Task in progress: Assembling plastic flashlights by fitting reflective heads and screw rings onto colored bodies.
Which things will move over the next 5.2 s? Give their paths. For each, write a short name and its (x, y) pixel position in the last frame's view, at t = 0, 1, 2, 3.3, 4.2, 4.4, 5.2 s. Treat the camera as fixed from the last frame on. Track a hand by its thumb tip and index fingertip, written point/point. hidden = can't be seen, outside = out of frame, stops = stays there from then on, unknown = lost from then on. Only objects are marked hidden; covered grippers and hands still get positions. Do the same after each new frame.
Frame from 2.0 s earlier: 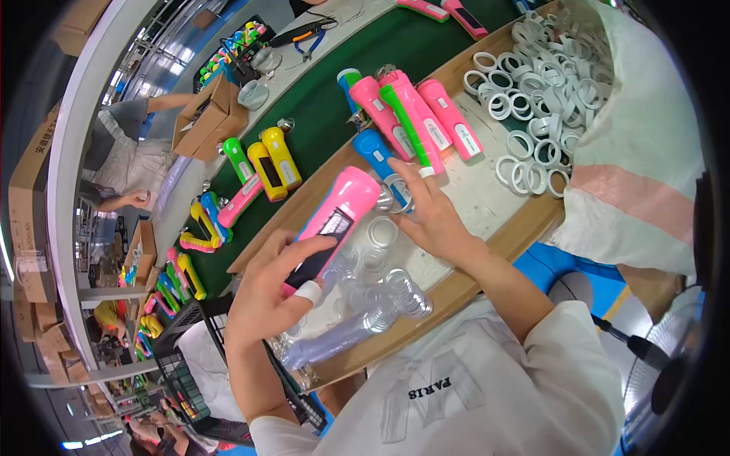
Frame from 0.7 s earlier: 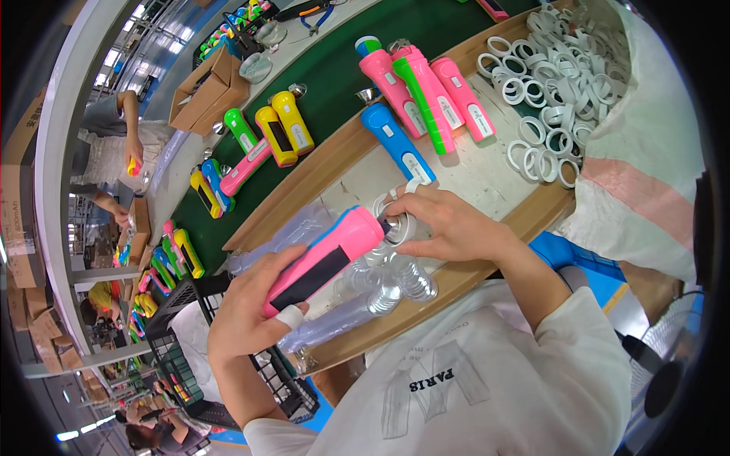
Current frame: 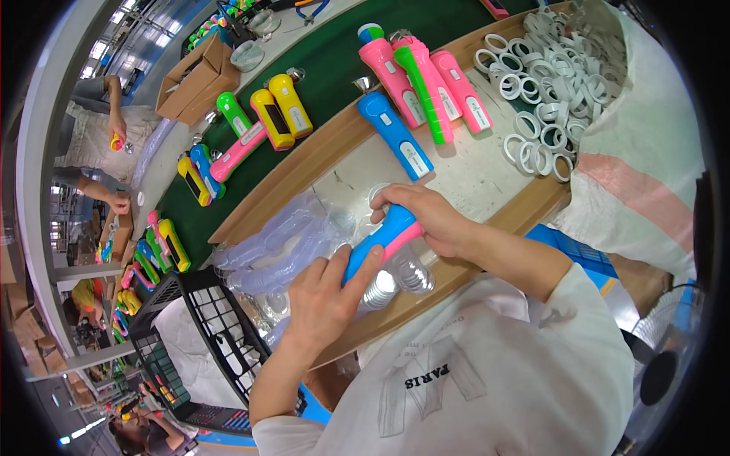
pink and blue flashlight: (380, 243) (404, 224) (424, 271) (394, 15) stops
yellow and pink flashlight: (291, 106) (291, 106) (291, 106) (291, 106) (291, 106) (288, 89) (301, 103)
white plastic screw ring: hidden hidden (428, 224) outside stops
white plastic screw ring: (381, 197) (381, 197) (381, 197) (383, 194) (374, 190) (371, 189) (383, 168)
left hand: (354, 285)/(370, 251) (393, 270)/(393, 223) (439, 315)/(429, 280) (305, 164)/(307, 144) (312, 140)/(293, 119) (297, 127)/(277, 109) (255, 164)/(241, 132)
right hand: (386, 188)/(368, 195) (427, 180)/(410, 199) (433, 232)/(439, 221) (391, 209)/(382, 187) (376, 214)/(368, 164) (377, 213)/(363, 168) (374, 187)/(392, 134)

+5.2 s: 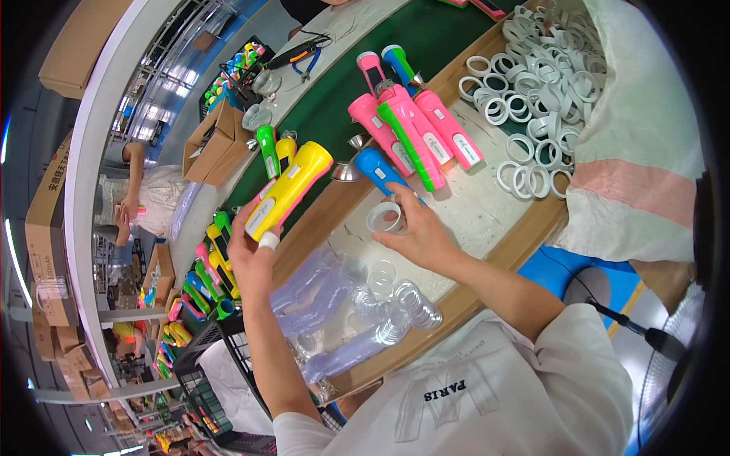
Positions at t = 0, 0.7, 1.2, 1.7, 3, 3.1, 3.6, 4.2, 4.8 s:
yellow and pink flashlight: (287, 192) (309, 285) (320, 319) (350, 338) (392, 281) (406, 293) (400, 345) (413, 275) (398, 293)
white plastic screw ring: (386, 219) (385, 229) (408, 262) (421, 295) (432, 232) hidden hidden hidden (440, 253)
left hand: (272, 228)/(256, 201) (298, 319)/(275, 285) (315, 338)/(299, 303) (356, 359)/(353, 314) (386, 319)/(381, 280) (396, 317)/(386, 277) (391, 356)/(390, 312) (377, 309)/(389, 279) (388, 332)/(379, 296)
right hand: (377, 239)/(389, 186) (383, 255)/(377, 218) (414, 294)/(395, 248) (408, 318)/(381, 281) (431, 238)/(413, 237) (431, 234)/(417, 230) (443, 317)/(422, 316) (419, 222)/(408, 253) (425, 255)/(406, 252)

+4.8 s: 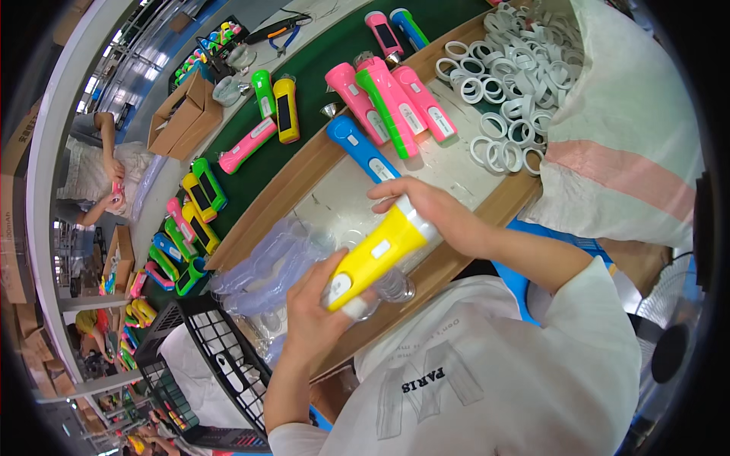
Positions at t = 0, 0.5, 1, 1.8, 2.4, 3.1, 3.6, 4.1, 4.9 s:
yellow and pink flashlight: (376, 253) (378, 240) (379, 260) (401, 275) (313, 154) (360, 45) stops
yellow and pink flashlight: (286, 109) (286, 109) (286, 109) (286, 109) (286, 109) (286, 109) (286, 109) (284, 72) (296, 182)
green and pink flashlight: (265, 93) (265, 93) (265, 93) (265, 93) (265, 93) (265, 93) (265, 93) (262, 67) (271, 121)
white plastic screw ring: (416, 217) (401, 197) (382, 214) (402, 232) (316, 103) (361, 33) stops
white plastic screw ring: (482, 152) (482, 152) (482, 152) (482, 152) (485, 154) (371, 173) (373, 161) stops
left hand: (364, 299)/(355, 258) (384, 273)/(358, 250) (407, 290)/(365, 255) (423, 314)/(403, 274) (300, 160)/(316, 156) (337, 247)/(345, 232) (313, 105)/(303, 89) (304, 103)/(278, 90) (303, 209)/(283, 171)
right hand: (406, 211)/(384, 211) (412, 168)/(383, 180) (382, 211)/(367, 194) (409, 235)/(405, 224) (477, 173)/(483, 155) (383, 150)/(368, 171) (385, 144)/(375, 162) (386, 145)/(366, 168) (386, 139)/(360, 160)

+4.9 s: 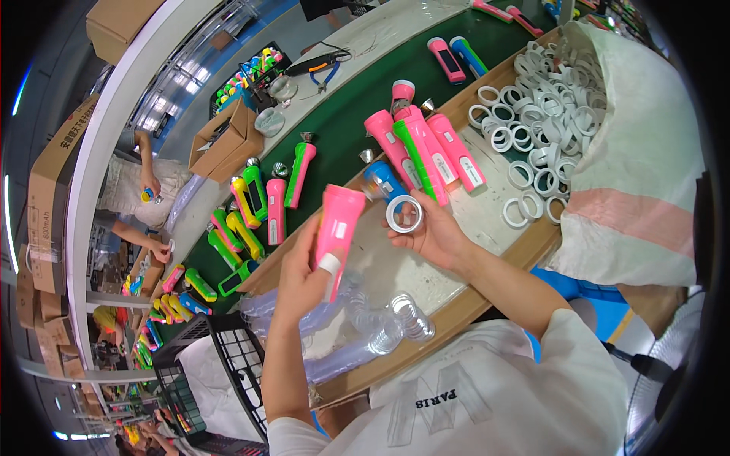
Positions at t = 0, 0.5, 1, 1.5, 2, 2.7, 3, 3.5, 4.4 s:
yellow and pink flashlight: (335, 239) (369, 241) (380, 261) (373, 281) (379, 315) (387, 367) (390, 363) (398, 390) (395, 290)
white plastic screw ring: (404, 213) (406, 215) (405, 217) (398, 247) (411, 293) (399, 362) (418, 359) (414, 304) (409, 258)
left hand: (338, 249)/(322, 212) (357, 274)/(352, 232) (357, 295)/(377, 255) (366, 316)/(354, 281) (383, 330)/(372, 296) (379, 375)/(394, 337) (383, 378)/(395, 341) (394, 391)/(411, 351) (398, 311)/(383, 285)
right hand: (417, 187)/(393, 206) (414, 190)/(394, 205) (406, 201)/(391, 202) (404, 252)/(379, 229) (420, 267)/(390, 261) (419, 372)/(381, 342) (436, 373)/(394, 331) (446, 387)/(427, 374) (405, 235)/(398, 253)

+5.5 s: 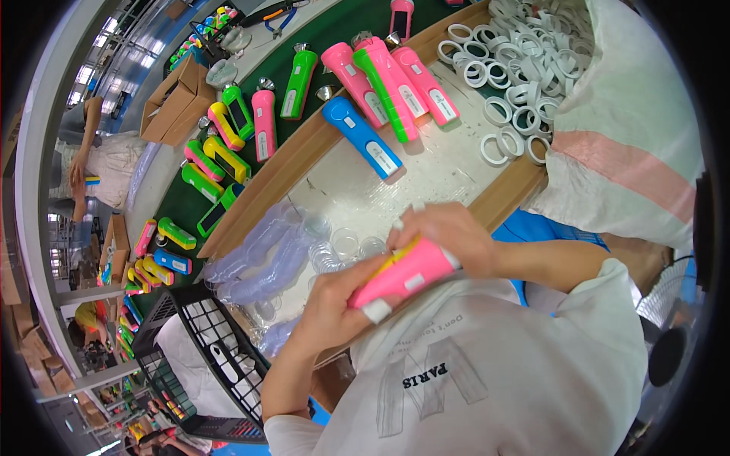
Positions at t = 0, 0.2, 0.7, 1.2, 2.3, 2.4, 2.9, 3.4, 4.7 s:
yellow and pink flashlight: (401, 276) (395, 241) (390, 253) (421, 254) (433, 210) (434, 215) (408, 214) (312, 25) (312, 25)
green and pink flashlight: (298, 85) (298, 85) (298, 85) (298, 85) (298, 85) (298, 85) (298, 85) (298, 85) (341, 41)
white plastic screw ring: (449, 256) (419, 206) (390, 197) (409, 213) (418, 202) (424, 210) (416, 189) (302, 11) (302, 11)
white plastic screw ring: (510, 141) (510, 141) (510, 141) (510, 141) (510, 141) (510, 141) (510, 141) (508, 139) (389, 144)
left hand: (396, 291)/(386, 247) (394, 264)/(377, 228) (376, 268)/(386, 247) (417, 300)/(439, 280) (432, 289)/(435, 257) (417, 300)/(449, 269) (422, 261)/(396, 236) (313, 158)/(302, 140) (334, 80)/(323, 70)
right hand: (422, 223)/(400, 233) (396, 171)/(383, 204) (399, 172)/(376, 176) (420, 199)/(411, 203) (419, 199)/(417, 190) (434, 202)/(422, 199) (417, 198)/(415, 169) (487, 163)/(496, 151) (408, 128)/(385, 147)

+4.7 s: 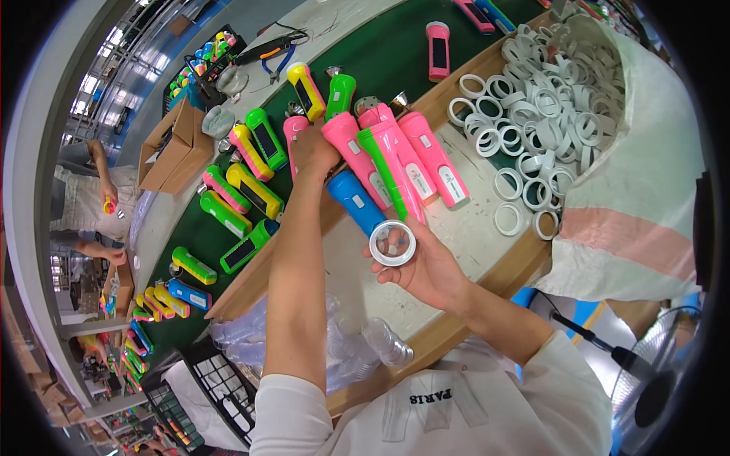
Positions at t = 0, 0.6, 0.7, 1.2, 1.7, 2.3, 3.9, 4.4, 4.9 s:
green and pink flashlight: (339, 99) (283, 305) (313, 340) (361, 380) (375, 376) (363, 368) (373, 397) (383, 343) (273, 147)
white plastic screw ring: (392, 243) (391, 250) (390, 252) (395, 271) (394, 283) (392, 297) (382, 318) (384, 280) (270, 101)
left hand: (333, 139)/(320, 126) (256, 331)/(259, 283) (285, 353)/(279, 306) (333, 371)/(312, 340) (360, 351)/(350, 324) (362, 347)/(346, 321) (387, 367)/(398, 334) (339, 335)/(390, 323) (275, 161)/(271, 149)
right hand: (412, 217)/(388, 242) (410, 217)/(378, 231) (411, 218)/(377, 230) (407, 243)/(375, 239) (396, 271)/(376, 272) (379, 267)/(368, 283) (400, 295)/(382, 294) (413, 269)/(389, 265) (481, 214)/(491, 195)

